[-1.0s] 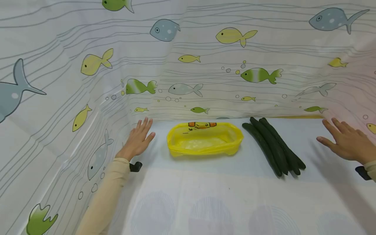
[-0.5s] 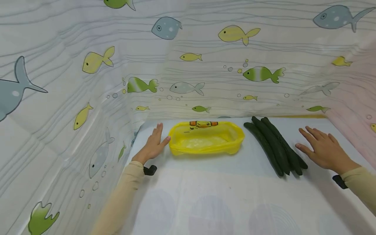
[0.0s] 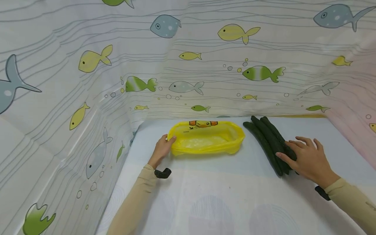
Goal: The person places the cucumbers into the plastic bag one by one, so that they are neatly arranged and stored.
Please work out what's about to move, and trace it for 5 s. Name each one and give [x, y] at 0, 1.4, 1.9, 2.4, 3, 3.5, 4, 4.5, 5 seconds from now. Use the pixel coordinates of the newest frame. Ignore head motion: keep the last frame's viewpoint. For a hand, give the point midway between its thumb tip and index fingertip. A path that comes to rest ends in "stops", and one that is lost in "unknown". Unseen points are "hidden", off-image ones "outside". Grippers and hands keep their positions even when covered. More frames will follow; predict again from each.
dark green curved cucumber: [273, 142] [273, 138] [276, 135] [279, 130] [282, 120] [285, 110] [277, 107] [261, 113] [244, 120]
right hand: [280, 150] [280, 152] [287, 148] [289, 138] [299, 123] [304, 111] [298, 108] [282, 112] [265, 120]

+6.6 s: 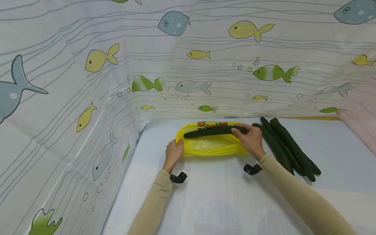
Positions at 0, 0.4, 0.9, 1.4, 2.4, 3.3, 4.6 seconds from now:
dark green curved cucumber: [216, 131] [211, 132] [209, 133] [209, 133] [209, 132] [207, 134] [208, 137]
right hand: [230, 127] [225, 128] [225, 128] [224, 130] [221, 133] [220, 138] [218, 140]

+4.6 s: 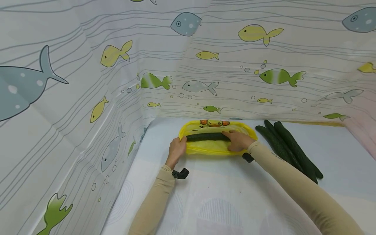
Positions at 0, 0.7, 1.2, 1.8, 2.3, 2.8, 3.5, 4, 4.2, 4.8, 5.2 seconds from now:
dark green thick cucumber: [297, 151] [297, 151] [297, 151] [297, 151] [297, 151] [297, 149] [297, 147] [300, 146] [302, 141] [307, 135] [309, 132]
right hand: [222, 140] [225, 143] [240, 138] [292, 146] [305, 163] [303, 165] [307, 163] [309, 156] [313, 152] [322, 140] [325, 137]

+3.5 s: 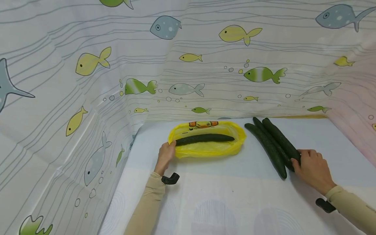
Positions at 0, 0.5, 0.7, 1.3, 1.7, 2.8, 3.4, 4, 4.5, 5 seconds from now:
dark green thick cucumber: [284, 142] [287, 141] [289, 136] [293, 130] [294, 127] [281, 125] [254, 129] [229, 134] [215, 138] [205, 139]
right hand: [295, 157] [296, 150] [300, 146] [307, 134] [309, 130] [301, 128] [270, 131] [243, 134] [228, 136] [215, 138]

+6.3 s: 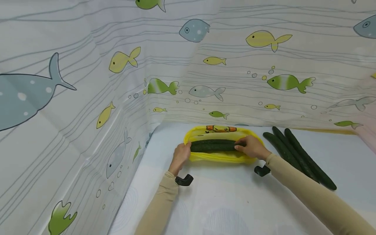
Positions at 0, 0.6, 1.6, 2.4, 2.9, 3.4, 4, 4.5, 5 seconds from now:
right hand: [232, 147] [235, 150] [238, 153] [239, 156] [241, 151] [277, 153] [320, 168] [325, 179] [319, 176]

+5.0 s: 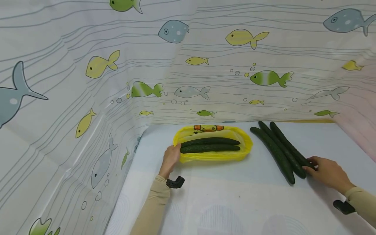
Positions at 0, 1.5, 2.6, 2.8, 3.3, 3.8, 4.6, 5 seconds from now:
dark green slender cucumber: [293, 149] [304, 141] [299, 132] [291, 132] [273, 130] [253, 132] [220, 140] [214, 141]
right hand: [303, 165] [326, 151] [328, 139] [321, 139] [301, 136] [278, 138] [243, 140] [233, 139]

